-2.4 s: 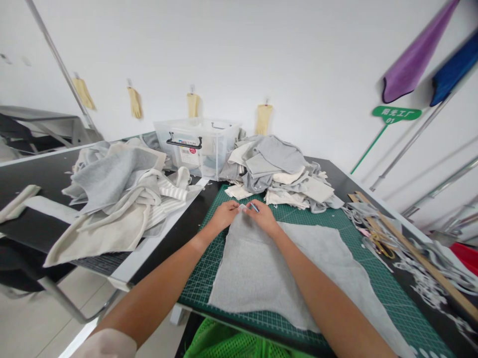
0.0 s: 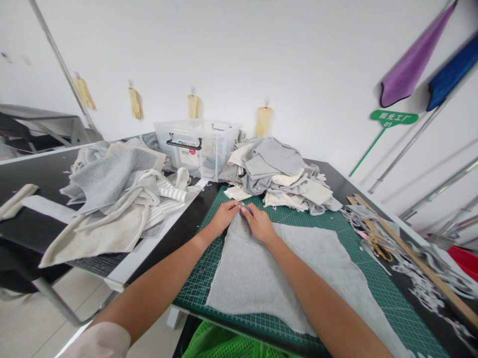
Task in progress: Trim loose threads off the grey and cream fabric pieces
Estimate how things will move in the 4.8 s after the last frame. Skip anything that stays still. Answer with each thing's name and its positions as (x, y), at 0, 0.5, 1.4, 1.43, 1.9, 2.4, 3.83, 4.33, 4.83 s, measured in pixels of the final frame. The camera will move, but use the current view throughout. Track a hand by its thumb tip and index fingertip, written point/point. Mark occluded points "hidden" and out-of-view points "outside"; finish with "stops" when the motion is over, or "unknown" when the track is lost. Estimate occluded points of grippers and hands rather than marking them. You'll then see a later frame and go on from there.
grey fabric piece: (286, 275) (286, 275) (285, 274) (285, 274) (284, 275) (284, 275) (310, 190) (396, 248) (285, 265)
blue-handled thread snips: (248, 210) (248, 210) (248, 209) (248, 209) (247, 209) (251, 207) outside (369, 166) (304, 187)
left hand: (242, 206)/(242, 212) (242, 206)/(244, 210) (241, 206)/(243, 211) (241, 206)/(243, 210) (241, 207)/(243, 211) (243, 204)/(244, 209) (248, 142)/(247, 147) (267, 95)/(264, 116) (258, 203)/(256, 206)
right hand: (245, 209)/(245, 214) (246, 207)/(246, 215) (244, 209)/(245, 214) (244, 209)/(245, 215) (245, 209)/(245, 215) (251, 201)/(251, 211) outside unknown

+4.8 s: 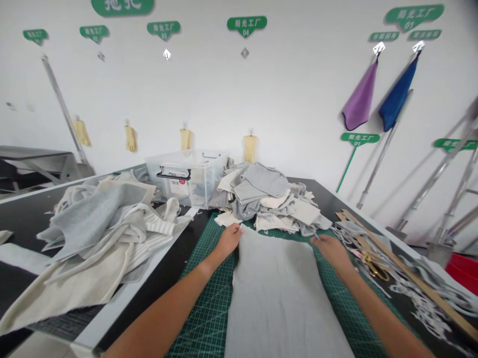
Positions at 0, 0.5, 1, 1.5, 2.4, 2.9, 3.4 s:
grey fabric piece: (278, 298) (271, 304) (271, 312) stops
blue-handled thread snips: (283, 212) (260, 222) (255, 231) (254, 231) (252, 233) stops

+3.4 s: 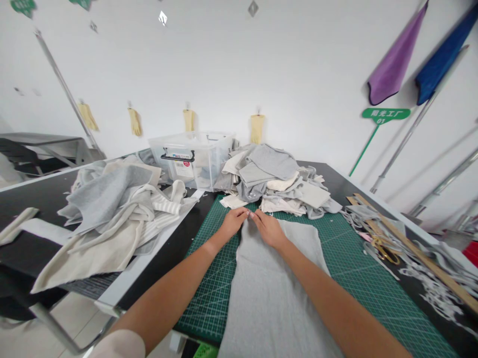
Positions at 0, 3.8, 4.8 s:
grey fabric piece: (273, 288) (310, 287) (302, 283)
left hand: (249, 212)/(252, 217) (250, 218)/(243, 230) (245, 218)/(247, 222)

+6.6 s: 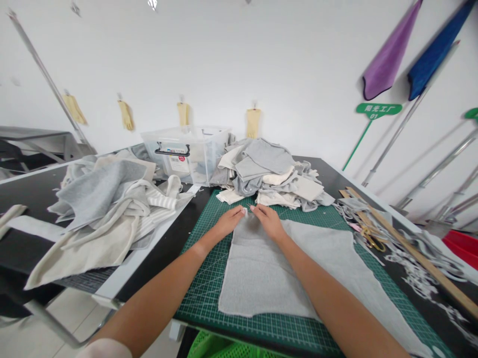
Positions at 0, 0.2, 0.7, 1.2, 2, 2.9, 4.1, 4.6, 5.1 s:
grey fabric piece: (295, 271) (295, 271) (295, 271) (295, 271) (294, 271) (294, 272) (299, 273) (298, 265) (303, 265)
blue-handled thread snips: (258, 208) (259, 211) (258, 212) (256, 213) (254, 213) (253, 214) hidden (353, 271) (360, 302)
left hand: (245, 210)/(242, 218) (244, 210)/(242, 217) (245, 212)/(244, 219) (245, 212)/(244, 220) (245, 211)/(242, 220) (246, 212)/(245, 220) (238, 233)/(232, 236) (242, 238)/(236, 241) (241, 236)/(237, 239)

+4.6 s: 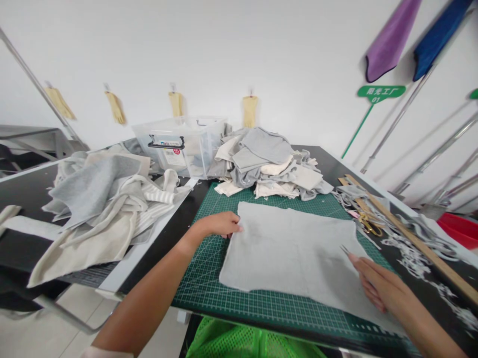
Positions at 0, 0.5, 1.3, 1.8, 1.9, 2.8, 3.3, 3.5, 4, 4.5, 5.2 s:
grey fabric piece: (297, 254) (302, 253) (300, 254) (296, 255) (293, 256) (283, 266) (283, 272) (284, 274) stops
blue-handled thread snips: (351, 257) (358, 286) (318, 319) (279, 307) (263, 311) (252, 190) (249, 197) (253, 200) (251, 204) stops
left hand: (241, 229)/(235, 232) (240, 227)/(236, 231) (227, 223)/(223, 224) (232, 194)/(233, 196) (232, 192)/(234, 193) (236, 190)/(237, 192) (241, 196)/(242, 199) (244, 199)/(245, 201) stops
right hand: (349, 259)/(360, 282) (345, 273)/(359, 301) (300, 295)/(311, 330) (264, 285)/(271, 314) (252, 290)/(261, 316) (247, 190)/(249, 196) (250, 197)/(253, 206) (252, 200)/(254, 209) (249, 204)/(252, 212) stops

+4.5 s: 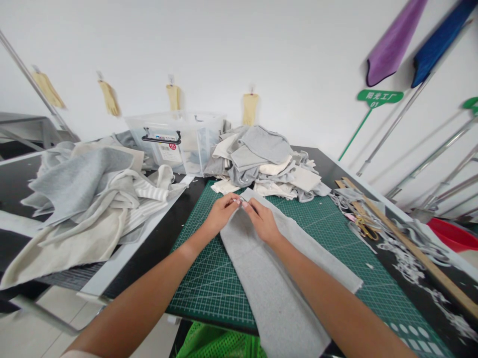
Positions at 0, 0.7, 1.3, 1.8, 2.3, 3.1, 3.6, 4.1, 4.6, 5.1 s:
grey fabric piece: (282, 279) (282, 281) (282, 280) (280, 276) (277, 274) (284, 268) (288, 268) (281, 263) (275, 256) (261, 247)
blue-handled thread snips: (249, 204) (247, 206) (252, 199) (258, 197) (272, 205) (321, 231) (358, 252) (346, 236) (329, 218) hidden
left hand: (240, 201)/(242, 202) (240, 203)/(243, 204) (242, 202)/(243, 204) (219, 201)/(219, 204) (210, 214)/(205, 219) (217, 208)/(213, 213) (225, 214)/(218, 221) (234, 208)/(224, 216) (224, 201)/(223, 200) (203, 203)/(206, 199)
right hand: (247, 204)/(250, 214) (245, 206)/(246, 214) (254, 200)/(253, 212) (262, 195)/(261, 210) (269, 195)/(271, 208) unknown

